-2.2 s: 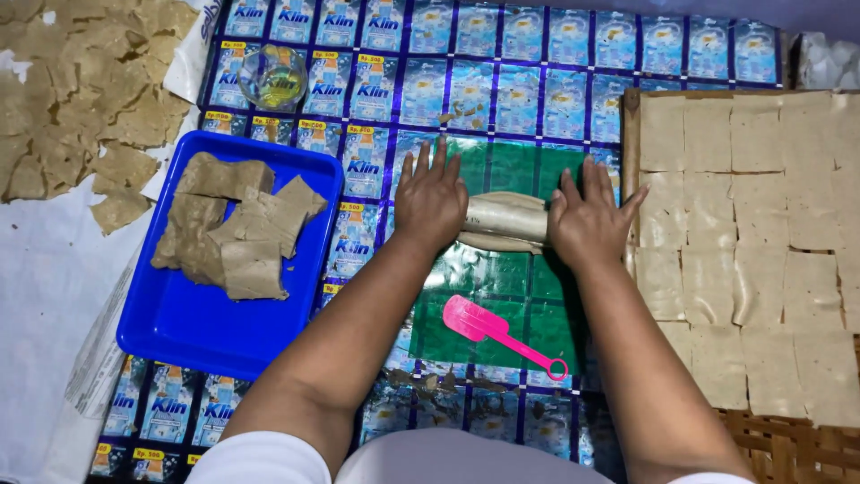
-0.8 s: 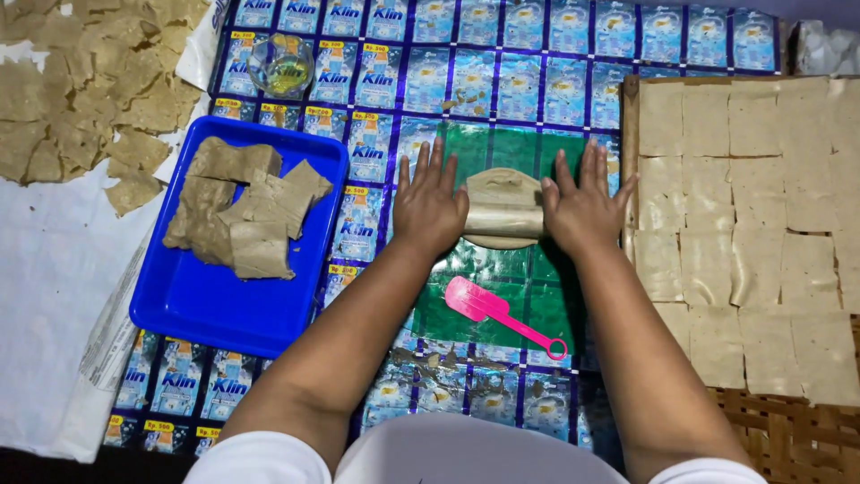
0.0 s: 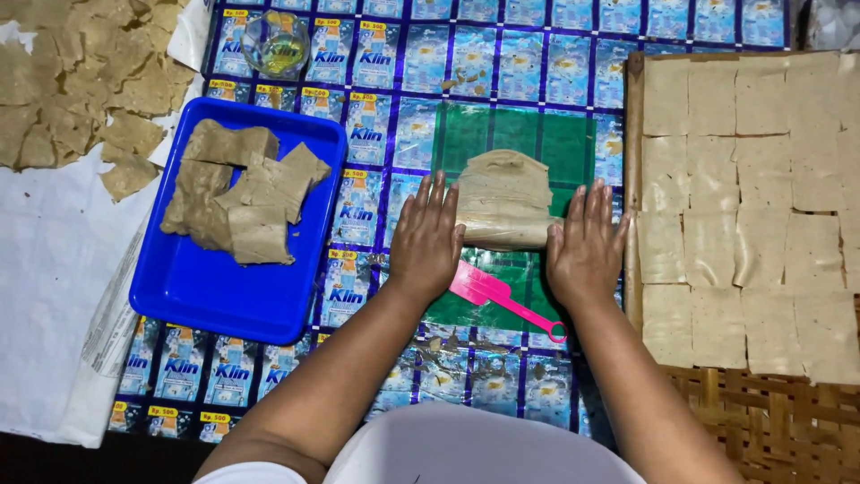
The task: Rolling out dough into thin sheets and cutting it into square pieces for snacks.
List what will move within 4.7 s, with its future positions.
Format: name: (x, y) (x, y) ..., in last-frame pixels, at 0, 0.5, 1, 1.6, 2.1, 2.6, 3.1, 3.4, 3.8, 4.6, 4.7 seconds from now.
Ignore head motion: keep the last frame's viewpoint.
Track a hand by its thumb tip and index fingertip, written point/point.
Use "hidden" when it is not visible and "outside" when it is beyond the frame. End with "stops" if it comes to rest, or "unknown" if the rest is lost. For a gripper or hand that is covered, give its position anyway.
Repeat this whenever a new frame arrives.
rolling pin: (503, 233) (510, 216) (503, 229) (505, 234) (506, 237) (507, 175) (506, 225) (506, 219) (510, 175) (500, 225) (501, 237)
left hand: (461, 226)/(452, 184) (468, 206)/(460, 166) (462, 199)/(455, 162) (465, 207)/(456, 169) (465, 251)/(452, 203) (465, 120)/(452, 75) (461, 233)/(454, 189) (466, 224)/(453, 177) (471, 117)/(457, 81) (457, 232)/(455, 193) (452, 252)/(456, 211)
right hand: (555, 226)/(583, 188) (558, 208)/(587, 172) (549, 204)/(572, 169) (551, 215)/(581, 176) (539, 251)/(571, 208) (546, 120)/(573, 79) (541, 237)/(562, 193) (535, 229)/(572, 184) (549, 124)/(567, 86) (534, 232)/(555, 188) (536, 254)/(555, 209)

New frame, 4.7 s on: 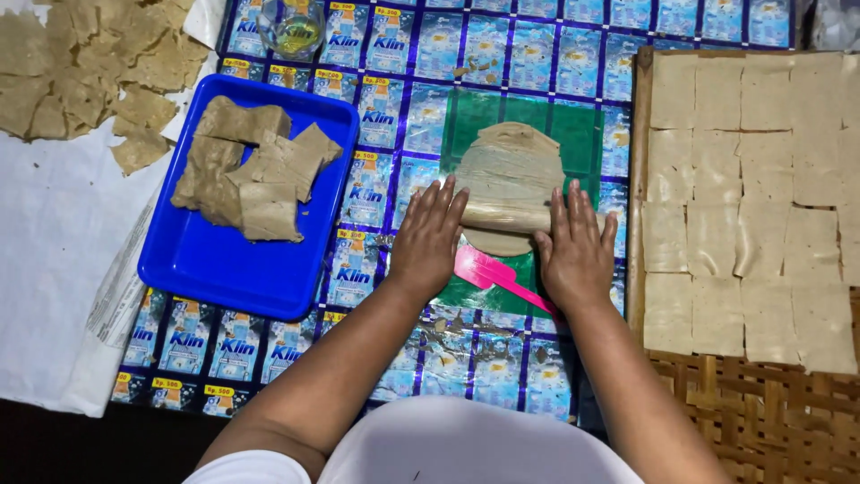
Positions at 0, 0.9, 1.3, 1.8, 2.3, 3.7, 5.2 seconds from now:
rolling pin: (507, 215) (518, 232) (513, 260) (508, 262) (508, 207) (502, 227) (504, 195)
tan dough sheet: (508, 188) (515, 208) (511, 201) (506, 198) (502, 205) stops
left hand: (458, 229)/(464, 188) (489, 211)/(480, 204) (473, 272)/(471, 229) (464, 288)/(459, 240) (478, 170)/(468, 134) (463, 221)/(459, 178) (474, 167)/(461, 121)
right hand: (539, 233)/(558, 190) (556, 222)/(578, 184) (539, 288)/(576, 244) (533, 301)/(571, 256) (548, 184)/(573, 152) (533, 236)/(566, 193) (545, 180)/(563, 142)

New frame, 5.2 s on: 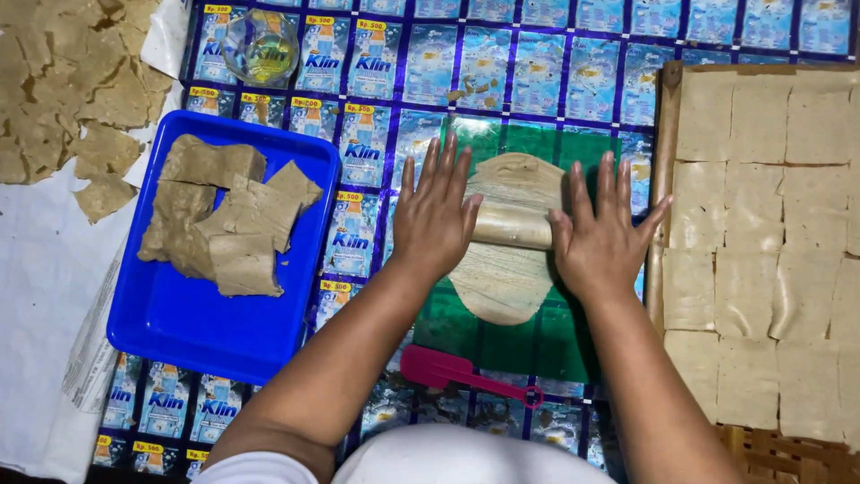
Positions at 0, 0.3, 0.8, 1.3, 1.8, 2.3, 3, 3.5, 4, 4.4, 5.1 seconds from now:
rolling pin: (512, 226) (519, 215) (516, 190) (512, 185) (424, 181) (401, 167) stops
pink plastic spatula: (468, 375) (468, 375) (468, 375) (453, 378) (615, 260) (635, 220) (531, 202) (575, 241) (597, 300) (546, 298) (558, 341)
left hand: (479, 196)/(464, 147) (483, 174)/(472, 129) (485, 118)/(472, 94) (466, 248)/(447, 209) (411, 263)/(385, 224) (401, 254)/(404, 236) (402, 255)/(404, 236) (400, 255)/(401, 237) (400, 257)/(403, 238) (399, 259)/(401, 240) (411, 268)/(409, 245)
right hand: (557, 210)/(577, 167) (567, 185)/(585, 143) (599, 176)/(606, 176) (481, 388)/(467, 362) (622, 260)/(612, 254) (630, 217)/(632, 220) (531, 203)/(532, 201) (576, 242)/(576, 240) (596, 296)/(596, 294) (543, 294)/(545, 292) (555, 332)/(554, 345)

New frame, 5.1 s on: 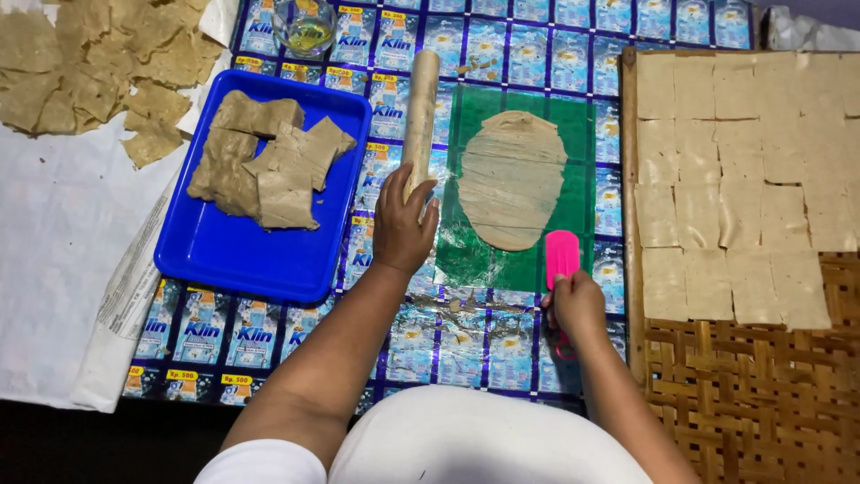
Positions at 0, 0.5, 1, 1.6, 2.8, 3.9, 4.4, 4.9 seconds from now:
rolling pin: (419, 129) (439, 135) stops
pink plastic spatula: (562, 276) (507, 273) (554, 254) (558, 192) (517, 220) (599, 192) (568, 106) (584, 159)
long folded dough scrap: hidden hidden hidden hidden hidden (565, 165) (513, 118) (550, 102)
left hand: (434, 204)/(433, 183) (486, 252)/(491, 229) (475, 238)/(471, 235) (476, 235)/(470, 228) (477, 232)/(479, 218) (473, 228)/(477, 215) (476, 227)/(478, 215) (479, 226)/(481, 205)
right hand: (556, 273)/(555, 286) (511, 289)/(520, 287) (551, 264)/(563, 264) (556, 196)/(566, 197) (515, 224)/(525, 224) (602, 202)/(589, 177) (577, 101)/(565, 103) (584, 155)/(592, 173)

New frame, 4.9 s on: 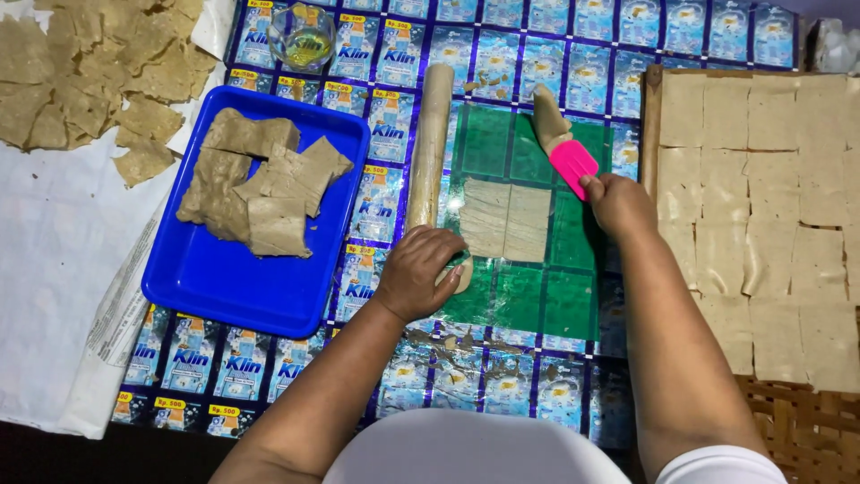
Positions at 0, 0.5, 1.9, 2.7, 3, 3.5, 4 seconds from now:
pink plastic spatula: (586, 180) (555, 226) (577, 292) stops
rectangular dough piece: (527, 225) (532, 227) (723, 377) outside outside outside outside
left hand: (459, 266)/(462, 244) (488, 221)/(503, 222) (685, 300)/(694, 329) (718, 395)/(729, 375) (721, 397)/(730, 374) (721, 394)/(730, 372) (686, 337)/(701, 342)
right hand: (583, 180)/(593, 198) (556, 229)/(564, 238) (782, 388)/(740, 368) outside outside outside outside

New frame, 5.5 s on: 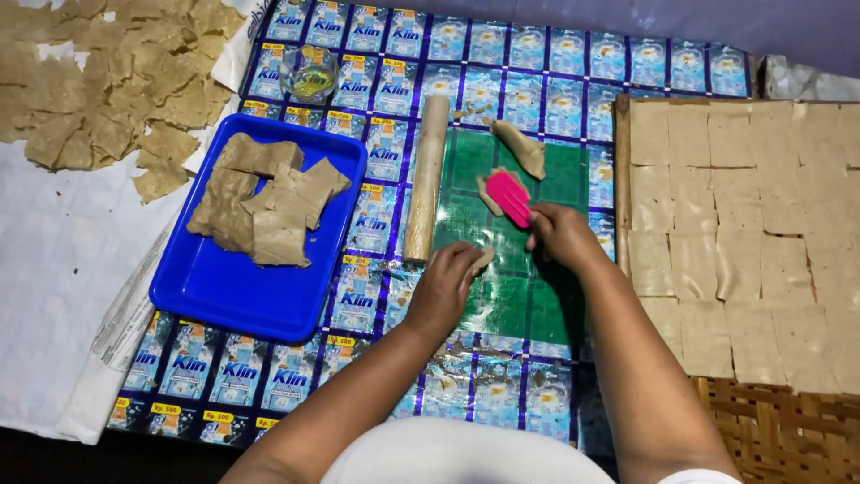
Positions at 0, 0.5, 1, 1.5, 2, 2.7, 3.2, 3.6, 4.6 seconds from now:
pink plastic spatula: (519, 210) (588, 189) (562, 182) (532, 207) (523, 204) (549, 205) (555, 231) (519, 235) (501, 300)
tan dough sheet: (493, 195) (515, 191) (515, 191) (505, 195) (521, 197) (515, 201) (516, 218) (512, 222) (521, 191)
small curved dough scrap: (481, 259) (501, 225) (501, 225) (501, 225) hidden hidden hidden hidden hidden
long folded dough scrap: (521, 148) (521, 148) (516, 174) (503, 170) hidden hidden hidden hidden hidden
left hand: (474, 273)/(479, 252) (476, 188)/(492, 166) (497, 181)/(508, 164) (487, 163)/(495, 140) (510, 217)/(512, 186) (504, 190)/(503, 171) (498, 229)/(506, 186) (511, 229)/(499, 185) (504, 198)/(524, 167)
right hand: (530, 217)/(526, 217) (593, 193)/(601, 192) (562, 193)/(571, 191) (540, 221)/(542, 217) (541, 230)/(539, 196) (561, 216)/(551, 205) (557, 258)/(555, 230) (519, 255)/(524, 226) (516, 326)/(514, 293)

